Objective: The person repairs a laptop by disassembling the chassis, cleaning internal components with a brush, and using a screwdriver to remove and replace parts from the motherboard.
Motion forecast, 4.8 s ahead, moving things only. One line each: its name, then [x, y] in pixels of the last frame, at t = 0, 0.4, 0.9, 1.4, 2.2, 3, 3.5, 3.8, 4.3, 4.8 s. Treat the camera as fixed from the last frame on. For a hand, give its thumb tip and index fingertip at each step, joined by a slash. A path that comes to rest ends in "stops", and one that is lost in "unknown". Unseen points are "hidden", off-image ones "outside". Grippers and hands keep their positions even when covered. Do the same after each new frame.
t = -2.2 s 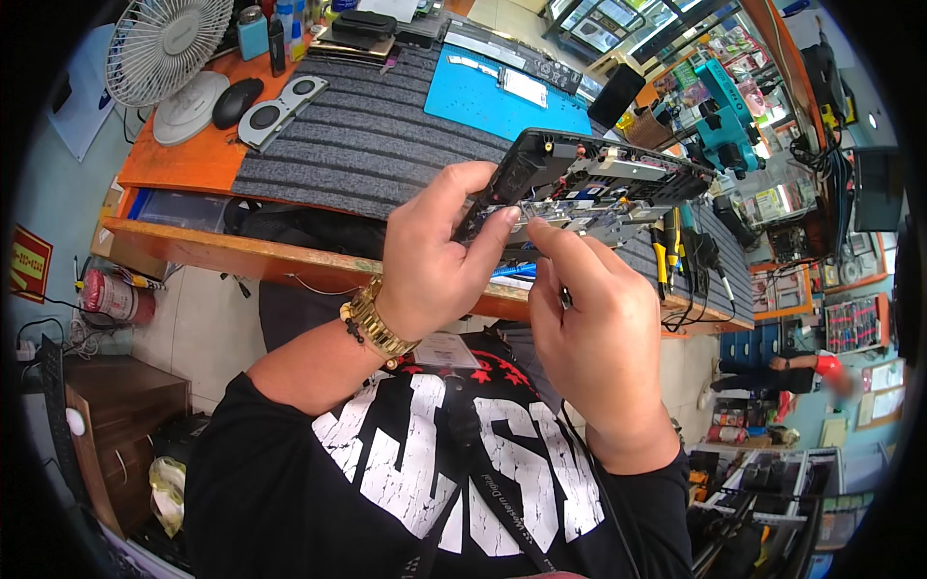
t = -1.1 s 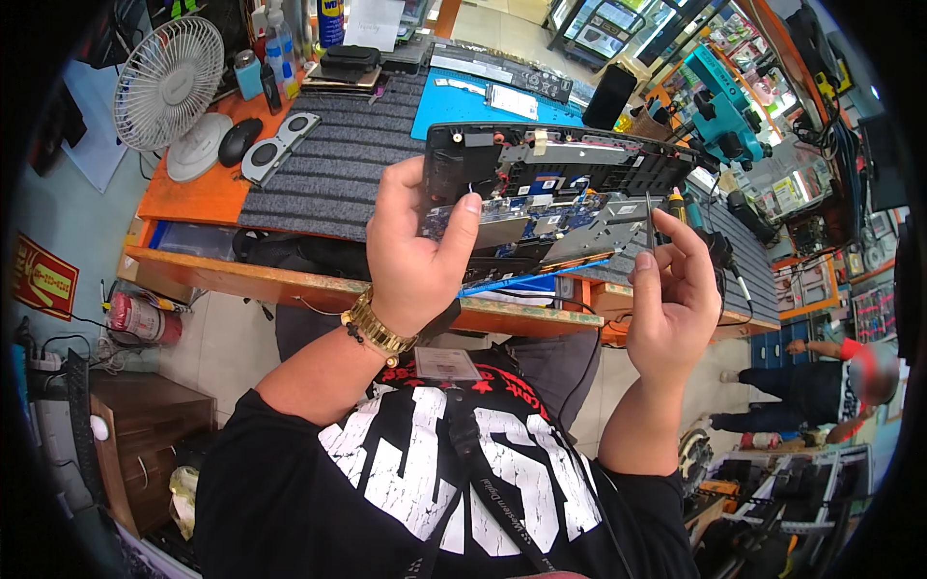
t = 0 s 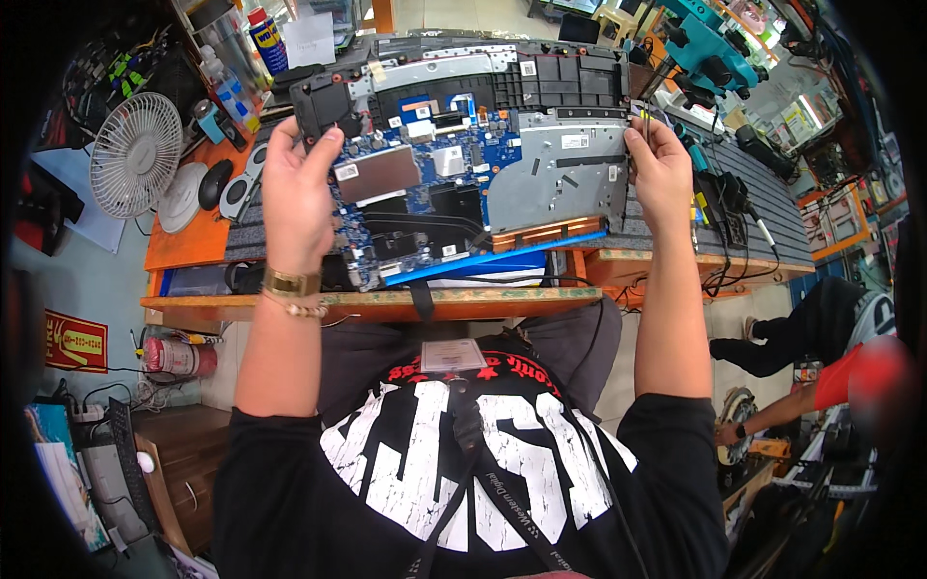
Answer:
open laptop chassis with blue motherboard: [471, 166] [448, 253] [457, 214] [460, 219] [467, 213] stops
thin metal tweezers: [645, 130] [590, 218] [579, 187] [581, 184] [625, 183] stops
silver dual cooling fan: [243, 181] [243, 181] [243, 181] [243, 181] [243, 181] [243, 181] [251, 170] [275, 144] [530, 230] [530, 238]
left hand: [335, 131]/[325, 116] [334, 194]/[336, 182] [360, 162]/[347, 156] [358, 170]/[336, 165] [359, 100]/[354, 95] [342, 94]/[334, 91] [260, 189]/[247, 166] [269, 172]/[255, 137] [500, 250]/[528, 211] [506, 258]/[527, 220]
right hand: [632, 130]/[627, 124] [585, 229]/[587, 235] [579, 196]/[585, 201] [583, 194]/[589, 199] [480, 321]/[443, 273] [504, 306]/[466, 276] [643, 192]/[646, 178] [631, 196]/[636, 183] [626, 194]/[630, 185] [625, 196]/[628, 186]

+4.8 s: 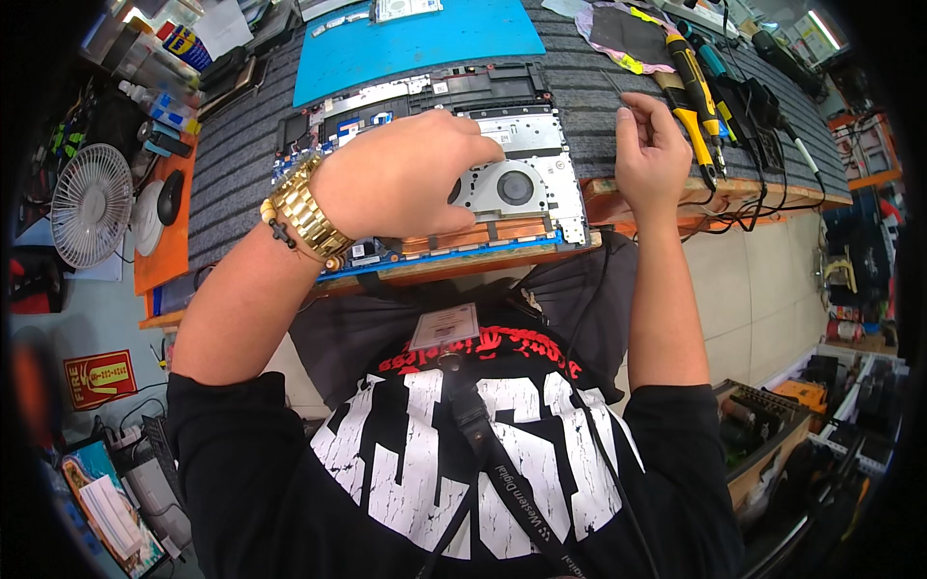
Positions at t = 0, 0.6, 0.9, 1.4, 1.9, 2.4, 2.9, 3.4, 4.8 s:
left hand: [466, 214]/[489, 160] [465, 215]/[488, 163] [470, 215]/[496, 163] [470, 215]/[498, 162] [467, 218]/[495, 161] [468, 212]/[496, 157] [461, 209]/[484, 158] [461, 215]/[495, 163] [409, 284]/[406, 225]
right hand: [624, 113]/[628, 100] [624, 111]/[627, 101] [624, 112]/[627, 101] [626, 111]/[628, 102] [625, 111]/[627, 102] [626, 112]/[628, 103] [626, 111]/[627, 103] [626, 112]/[627, 104] [565, 199]/[553, 157]

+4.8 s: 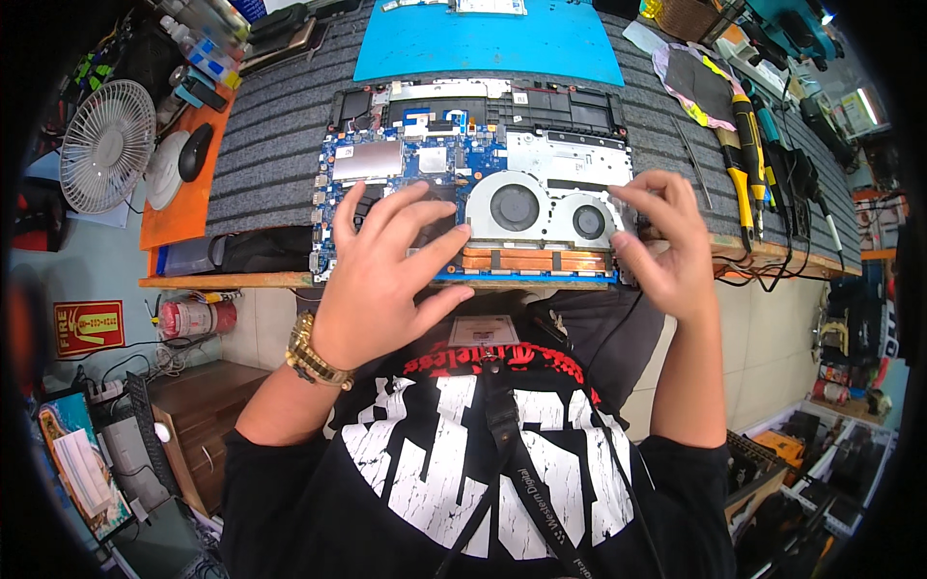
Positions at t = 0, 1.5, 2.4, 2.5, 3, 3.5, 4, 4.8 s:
left hand: [456, 294]/[468, 236] [461, 310]/[467, 252] [459, 306]/[467, 251] [462, 305]/[467, 250] [413, 270]/[405, 223] [307, 213]/[308, 196] [319, 209]/[318, 198] [320, 208]/[317, 201]
right hand: [625, 239]/[623, 197] [621, 260]/[612, 207] [621, 263]/[612, 209] [621, 261]/[611, 208] [581, 186]/[571, 155] [480, 187]/[471, 170] [492, 180]/[496, 171] [492, 176]/[494, 171]

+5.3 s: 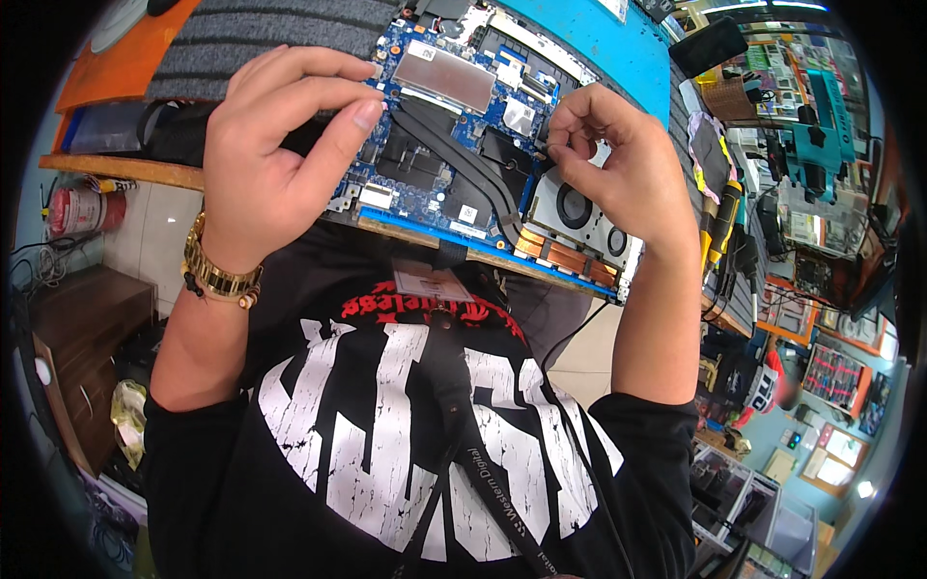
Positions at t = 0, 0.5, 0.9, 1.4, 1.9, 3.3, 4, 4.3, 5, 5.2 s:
left hand: [360, 108]/[366, 94] [362, 106]/[368, 91] [368, 103]/[374, 89] [364, 102]/[375, 90] [387, 101]/[376, 93] stops
right hand: [565, 156]/[563, 134] [568, 150]/[553, 121] [564, 146]/[546, 113] [566, 150]/[549, 118] [567, 144]/[548, 118] [563, 150]/[529, 115] [568, 155]/[553, 124] [570, 152]/[555, 125] [564, 151]/[560, 130] [568, 149]/[564, 130]

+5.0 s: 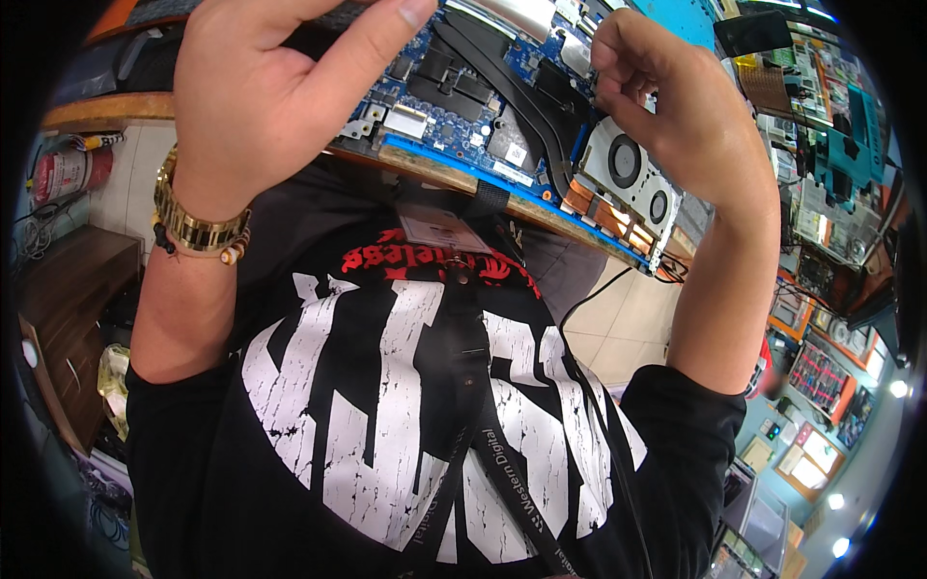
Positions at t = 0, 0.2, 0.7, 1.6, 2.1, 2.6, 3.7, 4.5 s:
yellow and black electric screwdriver: hidden hidden [752, 204] [752, 204] [754, 195] [804, 235] [816, 250] [837, 274]
tiny screw: hidden hidden hidden hidden hidden hidden [708, 105] [708, 146]
right hand: [616, 92]/[615, 68] [622, 91]/[621, 68] [641, 137]/[621, 106] [620, 157]/[614, 111] [743, 203]/[755, 216] [792, 236]/[787, 237] [814, 258]/[821, 230] [829, 285]/[842, 239]

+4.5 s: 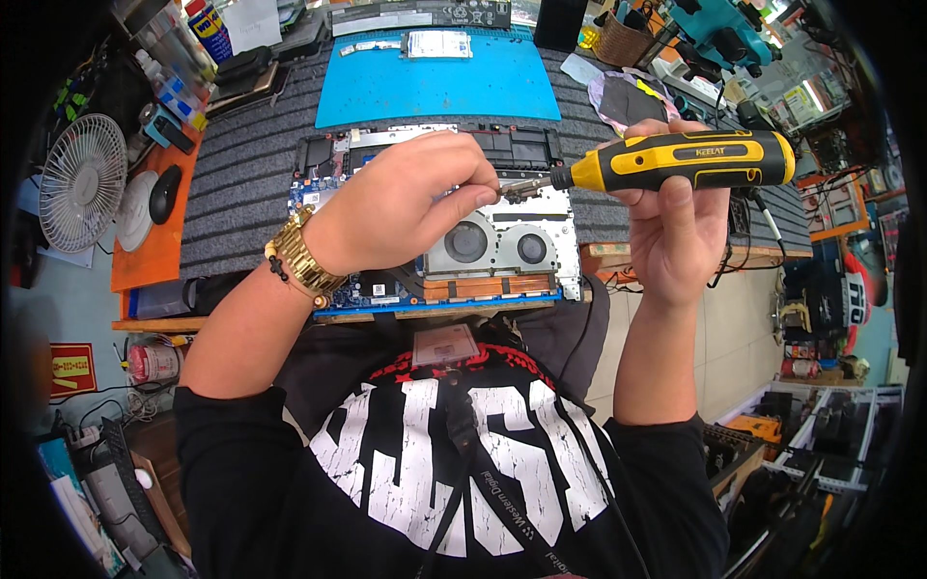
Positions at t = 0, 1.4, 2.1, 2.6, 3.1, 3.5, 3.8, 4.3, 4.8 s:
yellow and black electric screwdriver: [681, 161] [612, 182] [590, 186] [593, 194] [672, 201] [709, 231] [718, 232] [720, 212] [679, 190]
tiny screw: [500, 191] [500, 236] stops
tiny screw: hidden hidden hidden hidden hidden hidden hidden [524, 81] [470, 162]
left hand: [488, 201]/[480, 194] [461, 275]/[468, 218] [463, 271]/[470, 217] [460, 273]/[469, 216] [468, 210]/[463, 181] [482, 46]/[477, 40] [480, 45]/[477, 44] [516, 87]/[477, 97] [462, 150]/[469, 171]
right hand: [680, 180]/[679, 120] [561, 231]/[574, 174] [540, 238]/[549, 183] [541, 248]/[542, 182] [621, 242]/[644, 170] [681, 261]/[704, 199] [699, 256]/[717, 201] [714, 234]/[727, 174] [680, 218]/[697, 133]

